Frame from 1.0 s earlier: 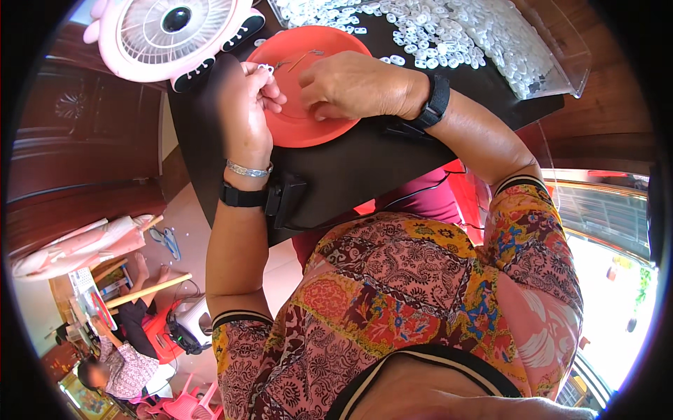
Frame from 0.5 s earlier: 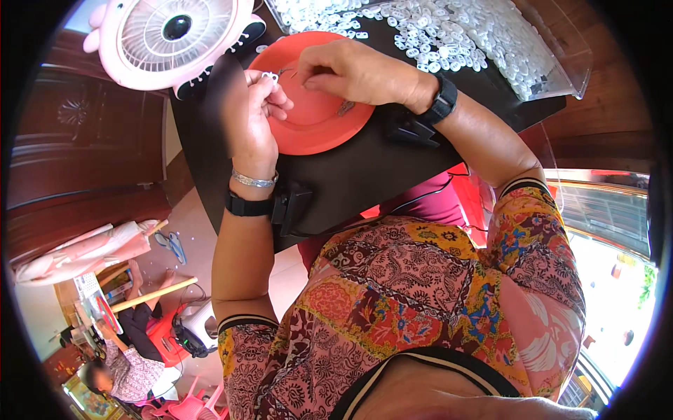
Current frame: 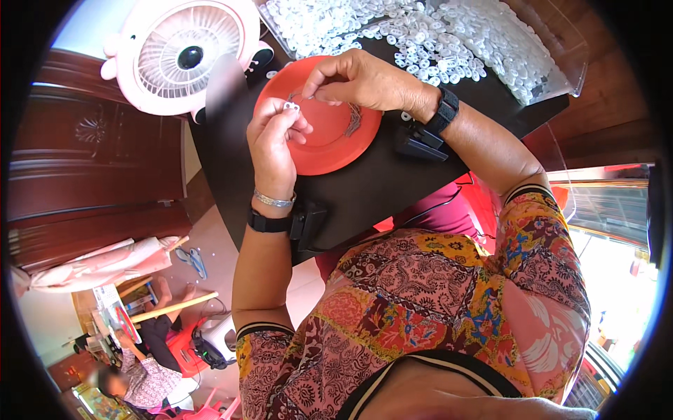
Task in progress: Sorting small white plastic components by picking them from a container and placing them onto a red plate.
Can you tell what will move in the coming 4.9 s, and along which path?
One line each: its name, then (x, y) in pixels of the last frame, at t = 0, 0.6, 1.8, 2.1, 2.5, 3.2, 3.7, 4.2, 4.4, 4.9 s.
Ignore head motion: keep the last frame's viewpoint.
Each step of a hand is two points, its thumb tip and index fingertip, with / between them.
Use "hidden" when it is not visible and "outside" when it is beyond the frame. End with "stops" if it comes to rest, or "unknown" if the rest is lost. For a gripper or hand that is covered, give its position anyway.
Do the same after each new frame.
white plastic piece with holes: (291, 107) (305, 109) (302, 106) (307, 108) (309, 108) (309, 110) (307, 105) (289, 105) (290, 102) (313, 109)
thin metal pin: (300, 96) hidden (305, 95) (305, 101) (306, 102) (304, 103) hidden hidden hidden (316, 102)
white oval plastic piece: hidden hidden hidden hidden hidden hidden hidden (400, 82) (401, 82) (327, 77)
left hand: (287, 110)/(296, 113) (306, 111)/(312, 115) (300, 107)/(307, 118) (302, 110)/(310, 119) (305, 109)/(311, 120) (305, 111)/(312, 122) (303, 110)/(310, 121) (284, 106)/(292, 115) (285, 104)/(294, 112) (305, 109)/(317, 115)
right hand: (322, 98)/(309, 97) (316, 109)/(312, 103) (311, 86)/(310, 92) (308, 93)/(312, 102) (307, 96)/(313, 106) (310, 100)/(312, 106) (311, 96)/(316, 98) (396, 74)/(396, 65) (403, 80)/(402, 70) (333, 76)/(325, 73)

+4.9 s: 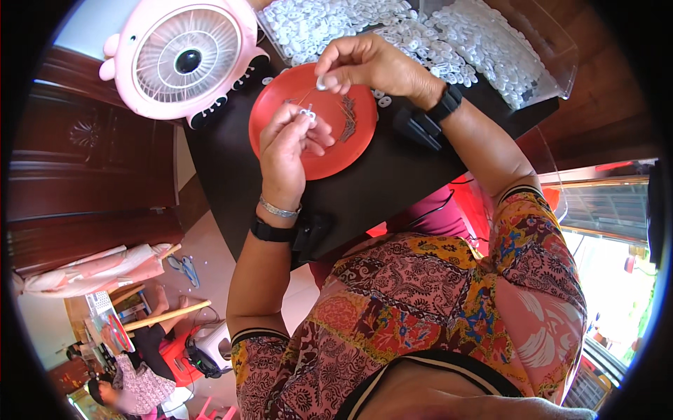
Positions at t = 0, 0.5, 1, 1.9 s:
white oval plastic piece: (321, 83) (304, 111) (306, 95) (303, 110)
right hand: (327, 82)/(319, 79) (316, 114)/(303, 106) (314, 90)/(308, 88) (311, 106)/(306, 104)

